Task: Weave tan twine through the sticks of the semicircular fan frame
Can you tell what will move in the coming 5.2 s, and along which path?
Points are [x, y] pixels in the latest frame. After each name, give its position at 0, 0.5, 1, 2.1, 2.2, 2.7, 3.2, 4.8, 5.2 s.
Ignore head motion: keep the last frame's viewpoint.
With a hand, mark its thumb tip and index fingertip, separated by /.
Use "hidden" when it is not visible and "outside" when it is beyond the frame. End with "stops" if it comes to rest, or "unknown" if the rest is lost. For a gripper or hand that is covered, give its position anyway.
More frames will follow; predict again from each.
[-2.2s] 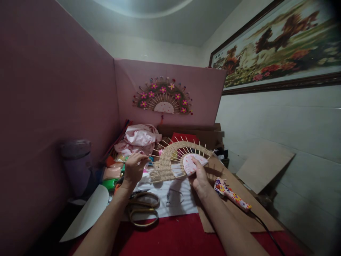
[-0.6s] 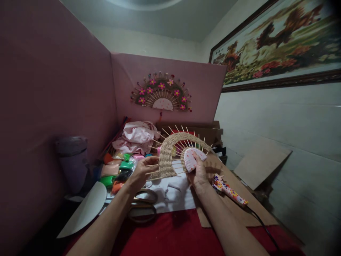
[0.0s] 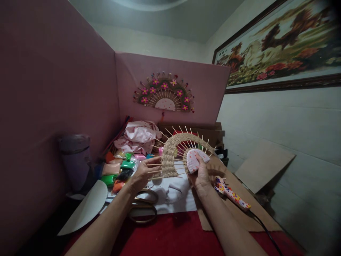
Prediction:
semicircular woven stick fan frame: [183, 153] [180, 155] [175, 158] [178, 160] [178, 161] [177, 162] hidden [177, 175] [176, 176]
tan twine strand: [157, 171] [152, 171] [150, 166] [153, 167] [153, 167] [152, 168] [150, 166] stops
left hand: [163, 169]/[167, 159] [158, 161]/[158, 159] [152, 158]/[152, 158] [154, 160]/[152, 161] [154, 159]/[152, 161] [156, 160]/[154, 163] [152, 158]/[151, 159] [153, 161]/[154, 161] [152, 160]/[152, 159]
right hand: [196, 154]/[194, 153] [192, 156]/[192, 154] [187, 158]/[188, 156] [191, 155]/[192, 152] [191, 155]/[192, 151] [191, 154]/[187, 152] unknown

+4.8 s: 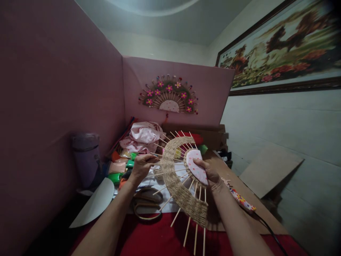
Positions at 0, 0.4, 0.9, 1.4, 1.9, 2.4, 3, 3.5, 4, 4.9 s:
semicircular woven stick fan frame: [181, 174] [180, 175] [182, 180] [183, 182] [184, 183] [183, 185] [181, 189] [182, 194] [180, 194] [192, 155]
left hand: [158, 160]/[159, 160] [157, 159]/[157, 158] [154, 156]/[151, 158] [155, 157]/[154, 158] [157, 162]/[159, 158] [157, 159]/[157, 158] [150, 154]/[147, 156] [151, 159]/[147, 162] [156, 158]/[153, 162] unknown
right hand: [193, 160]/[188, 158] [192, 162]/[187, 159] [191, 165]/[185, 165] unknown

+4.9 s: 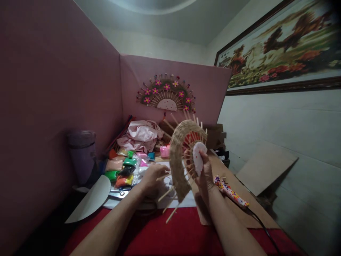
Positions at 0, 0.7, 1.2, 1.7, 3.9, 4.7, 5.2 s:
semicircular woven stick fan frame: [188, 153] [207, 143] [206, 143] [199, 142] [149, 135] [148, 139] [147, 142]
tan twine strand: hidden [179, 177] [169, 163] [176, 172] [178, 171] [174, 174] [174, 174]
right hand: [199, 152]/[191, 148] [222, 148]/[216, 145] [220, 147]/[213, 144] [212, 150]/[206, 146] [180, 159]/[177, 156] [176, 163]/[171, 160] [176, 162]/[173, 164]

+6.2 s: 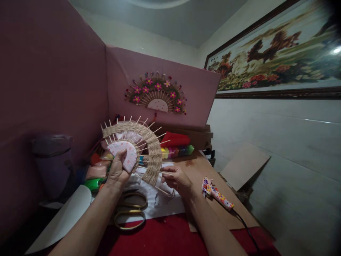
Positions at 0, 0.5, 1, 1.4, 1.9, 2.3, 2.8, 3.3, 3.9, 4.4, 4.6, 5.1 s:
semicircular woven stick fan frame: [134, 146] [131, 143] [131, 143] [130, 141] [129, 142] [129, 142] [134, 143] [134, 145] [132, 145] [139, 150] stops
tan twine strand: [166, 186] [166, 183] [165, 182] [161, 175] [159, 173] [159, 173] [168, 175] [167, 173] [167, 171] [165, 177] [165, 176] [166, 170]
left hand: [127, 151]/[127, 146] [128, 150]/[128, 145] [132, 152]/[129, 144] [128, 149]/[126, 142] [126, 148]/[124, 142] [126, 149]/[126, 142] [128, 148]/[128, 141] [130, 150]/[131, 144] [130, 150]/[130, 145] [135, 153]/[135, 149] stops
right hand: [163, 174]/[160, 172] [163, 172]/[162, 176] [165, 169]/[163, 174] [163, 180]/[161, 186] [160, 178]/[160, 183] [159, 177]/[157, 180] [165, 166]/[165, 170] [170, 165]/[168, 166] [173, 164]/[172, 164] [166, 168]/[166, 170] [168, 166]/[168, 169] [169, 164]/[169, 167]

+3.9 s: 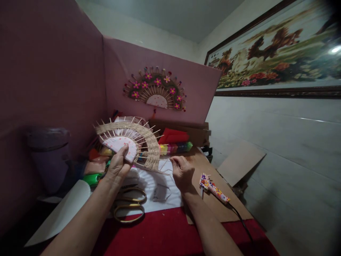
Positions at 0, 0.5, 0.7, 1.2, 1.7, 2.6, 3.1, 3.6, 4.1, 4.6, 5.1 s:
semicircular woven stick fan frame: [131, 141] [138, 146] [137, 146] [137, 148] [141, 147] [143, 152] [143, 152] [139, 149] stops
left hand: [129, 146]/[129, 140] [134, 149]/[134, 144] [134, 149]/[134, 144] [132, 148]/[134, 145] [134, 148]/[137, 144] [136, 151]/[139, 148] [136, 152]/[139, 149] [132, 148]/[135, 146] stops
right hand: [172, 160]/[171, 160] [165, 164]/[165, 166] [167, 162]/[167, 164] [168, 160]/[168, 163] [167, 160]/[166, 162] [172, 158]/[172, 160] [172, 159]/[172, 161] [172, 161]/[173, 164] [174, 158]/[174, 161] [180, 158]/[180, 159] [183, 162]/[183, 162]

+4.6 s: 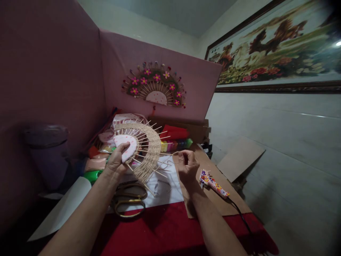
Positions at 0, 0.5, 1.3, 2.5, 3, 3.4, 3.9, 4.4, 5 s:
semicircular woven stick fan frame: [139, 145] [137, 144] [137, 142] [142, 145] [144, 145] [147, 146] [148, 145] [144, 143] [142, 145]
tan twine strand: [170, 158] [170, 158] [167, 162] [165, 164] [166, 164] [167, 167] [169, 166] [164, 166] [163, 167]
left hand: [130, 145]/[133, 142] [130, 144]/[133, 141] [129, 143]/[132, 139] [134, 145]/[138, 141] [136, 145]/[138, 141] [139, 147]/[141, 141] [145, 147]/[152, 148] [142, 146]/[147, 147] [153, 159]/[152, 153]
right hand: [180, 154]/[180, 155] [183, 158]/[183, 158] [176, 160]/[177, 165] [161, 166]/[160, 162] [162, 168]/[159, 160] [164, 165]/[161, 159] [166, 162]/[162, 157] [162, 161]/[158, 159] [160, 163]/[160, 162]

